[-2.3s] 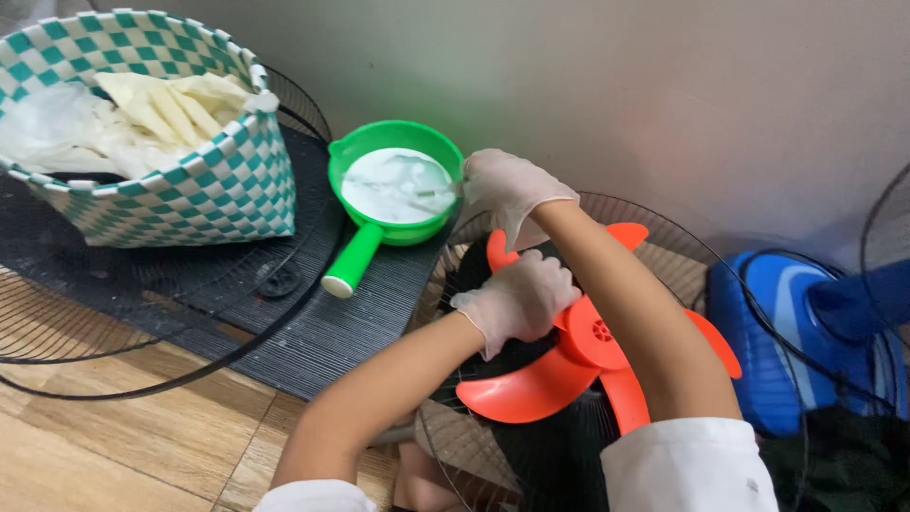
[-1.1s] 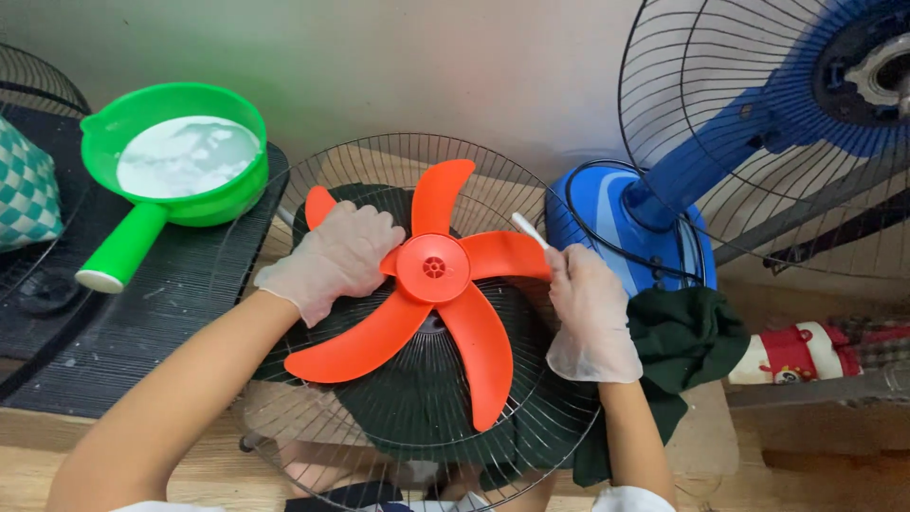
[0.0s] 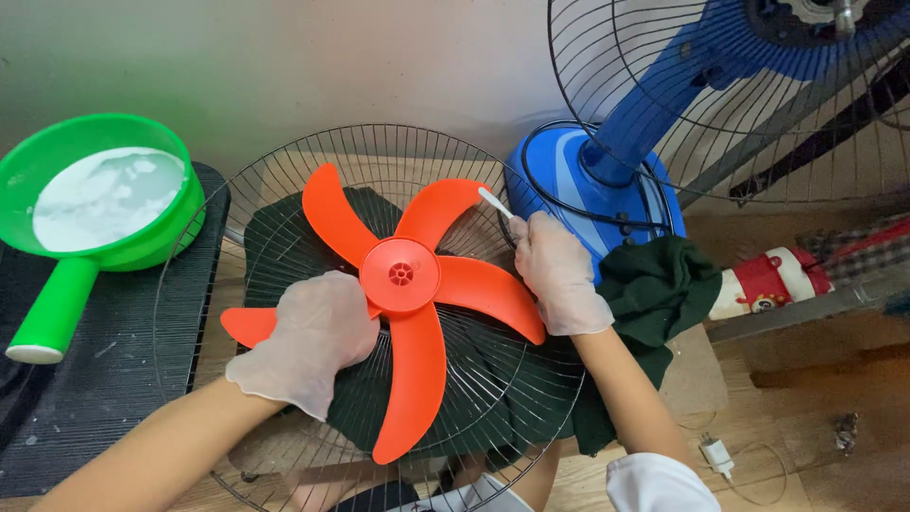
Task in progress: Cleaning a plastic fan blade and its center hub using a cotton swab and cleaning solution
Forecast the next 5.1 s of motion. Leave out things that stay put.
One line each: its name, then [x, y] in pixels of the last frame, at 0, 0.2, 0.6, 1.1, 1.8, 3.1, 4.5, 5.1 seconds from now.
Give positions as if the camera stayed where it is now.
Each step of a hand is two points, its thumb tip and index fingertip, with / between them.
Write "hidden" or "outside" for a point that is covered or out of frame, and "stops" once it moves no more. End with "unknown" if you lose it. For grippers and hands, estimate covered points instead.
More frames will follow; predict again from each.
white swab brush: [496, 203] [485, 199] [424, 187] [443, 217] [435, 196] [455, 213] [479, 184] [455, 185]
left hand: [368, 310]/[349, 297] [378, 313]/[347, 301] [377, 304]/[348, 295] [363, 311]/[352, 305] [371, 308]/[352, 298] [390, 317]/[344, 319] stops
right hand: [517, 220]/[531, 245] [504, 213]/[519, 232] [500, 244]/[459, 223] [483, 228]/[466, 232] [464, 211]/[460, 215] [490, 242]/[475, 232] [503, 195]/[510, 212] [481, 199]/[477, 208]

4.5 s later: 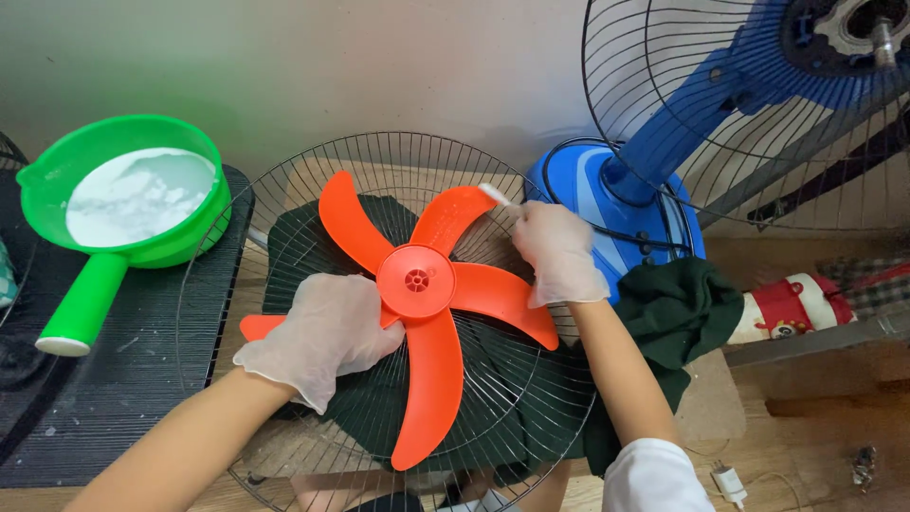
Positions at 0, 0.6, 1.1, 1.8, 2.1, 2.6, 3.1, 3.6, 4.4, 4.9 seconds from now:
white swab brush: [498, 198] [474, 198] [463, 196] [473, 198] [456, 204] [477, 194] [468, 238] [461, 234] [465, 222] [454, 222]
right hand: [521, 210]/[526, 227] [500, 212]/[494, 222] [499, 228]/[478, 230] [495, 208]/[504, 219] [474, 216]/[482, 234] [496, 204]/[506, 221] [494, 243]/[506, 273] [485, 237]/[492, 262] [500, 238]/[498, 252] [486, 244]/[470, 245]

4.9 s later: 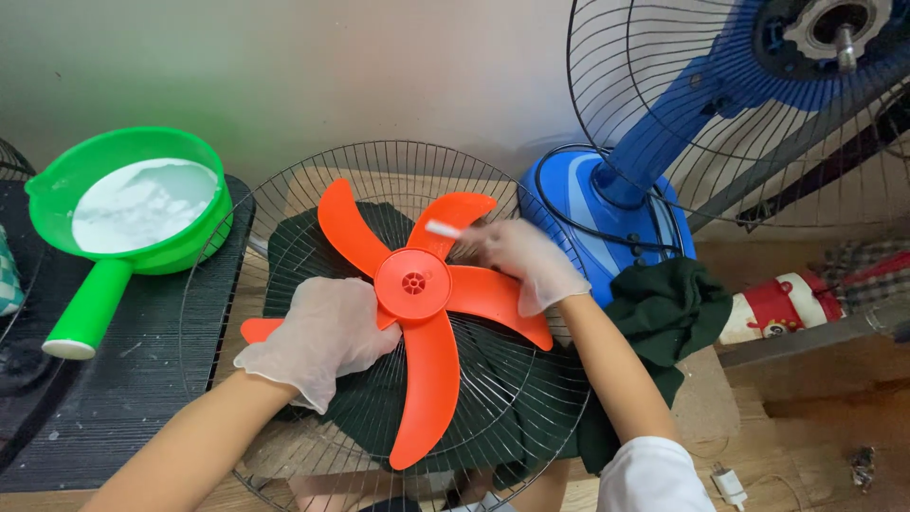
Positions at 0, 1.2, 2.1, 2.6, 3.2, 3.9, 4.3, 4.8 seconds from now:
white swab brush: [446, 230] [472, 201] [461, 213] [457, 224] [444, 227] [466, 208] [446, 220] [442, 230]
left hand: [404, 325]/[365, 326] [399, 322]/[365, 326] [390, 353]/[347, 327] [395, 354]/[344, 323] [390, 352]/[344, 327] [391, 348]/[348, 326] stops
right hand: [478, 250]/[463, 252] [494, 214]/[494, 225] [483, 226]/[482, 231] [476, 232]/[483, 242] [467, 232]/[484, 243] [490, 224]/[503, 233] [472, 230]/[477, 237] [464, 236]/[483, 248]

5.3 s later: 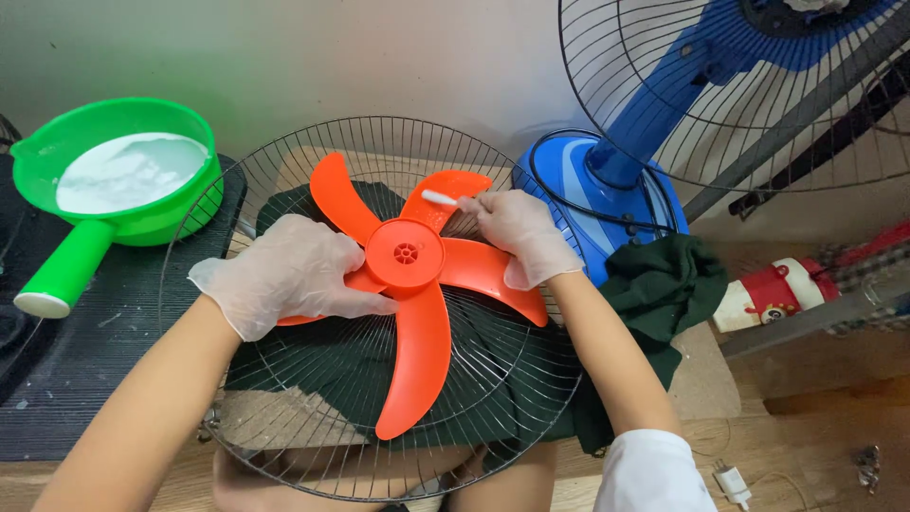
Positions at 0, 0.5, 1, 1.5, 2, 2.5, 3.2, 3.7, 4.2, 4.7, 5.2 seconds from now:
white swab brush: [442, 199] [437, 210] [433, 211] [432, 210] [454, 204] [446, 196] [479, 175] [467, 184] [465, 187] [459, 194] [455, 194]
right hand: [466, 207]/[476, 224] [470, 218]/[465, 228] [463, 214]/[466, 229] [471, 228]/[462, 235] [475, 206]/[491, 247] [471, 200]/[482, 215] [500, 192]/[503, 204] [498, 200]/[491, 201] [493, 209]/[491, 210] [491, 210]/[487, 208] [485, 210]/[494, 212]

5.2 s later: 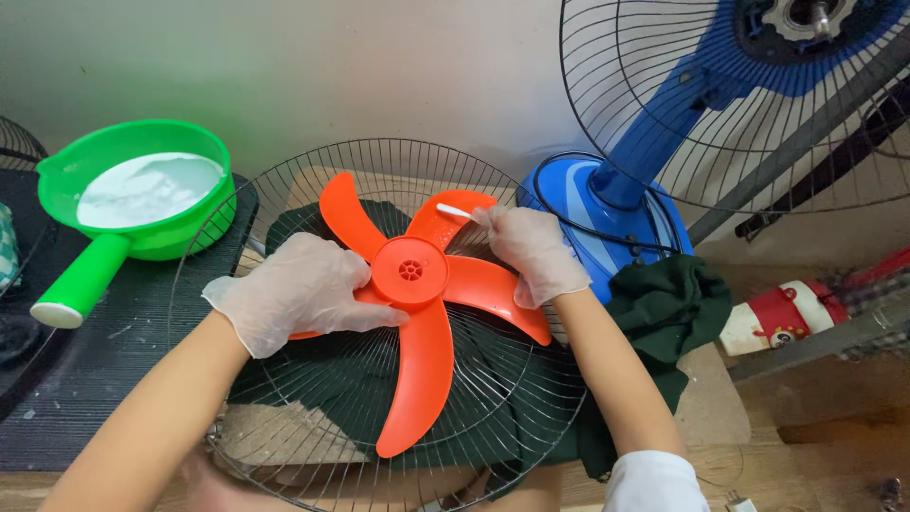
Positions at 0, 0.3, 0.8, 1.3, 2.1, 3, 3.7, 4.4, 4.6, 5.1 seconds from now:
white swab brush: [456, 212] [473, 203] [467, 205] [455, 207] [478, 197] [474, 207] [449, 229] stops
left hand: [398, 319]/[350, 308] [397, 318]/[346, 307] [395, 318]/[353, 304] [396, 321]/[346, 308] [404, 324]/[342, 305] [402, 329]/[355, 302] [402, 318]/[350, 296] [402, 320]/[353, 301] [396, 314]/[344, 304] [334, 240]/[395, 194]
right hand: [485, 228]/[495, 230] [496, 210]/[511, 217] [490, 214]/[503, 228] [478, 224]/[488, 232] [506, 208]/[510, 221] [500, 212]/[505, 226] [473, 239]/[482, 251] [477, 227]/[485, 235] [475, 227]/[485, 236] [476, 231]/[483, 247]

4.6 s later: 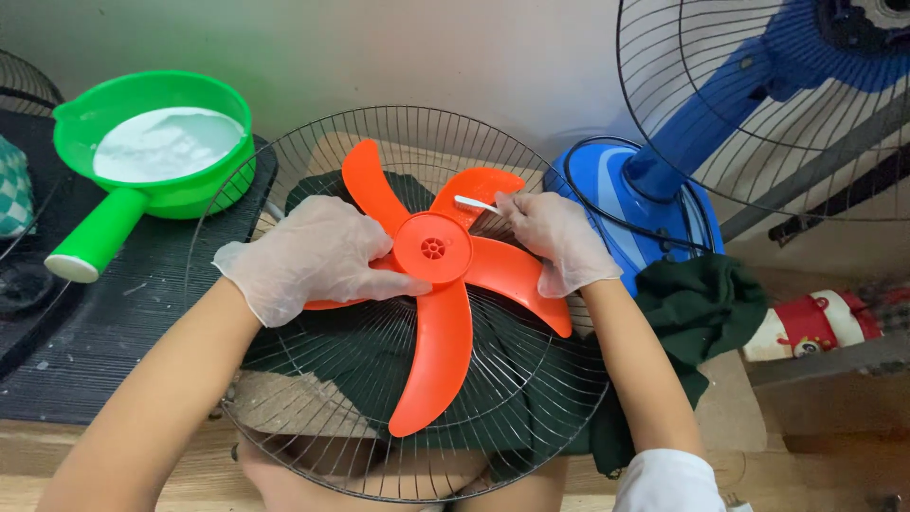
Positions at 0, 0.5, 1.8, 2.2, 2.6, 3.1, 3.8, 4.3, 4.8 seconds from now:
white swab brush: [478, 205] [477, 206] [496, 189] [498, 188] [478, 197] stops
left hand: [418, 294]/[366, 280] [359, 214]/[425, 170] [350, 203]/[439, 178] [422, 237]/[443, 179] [415, 231]/[433, 174] [413, 224]/[433, 172] [412, 227]/[436, 182] [409, 236]/[431, 188] [417, 253]/[400, 183]
right hand: [500, 211]/[509, 222] [501, 216]/[507, 232] [519, 189]/[532, 217] [522, 188]/[534, 212] [501, 198]/[520, 154] [504, 196]/[516, 151] [502, 196]/[524, 147] [507, 196]/[527, 156] [507, 197]/[517, 173]

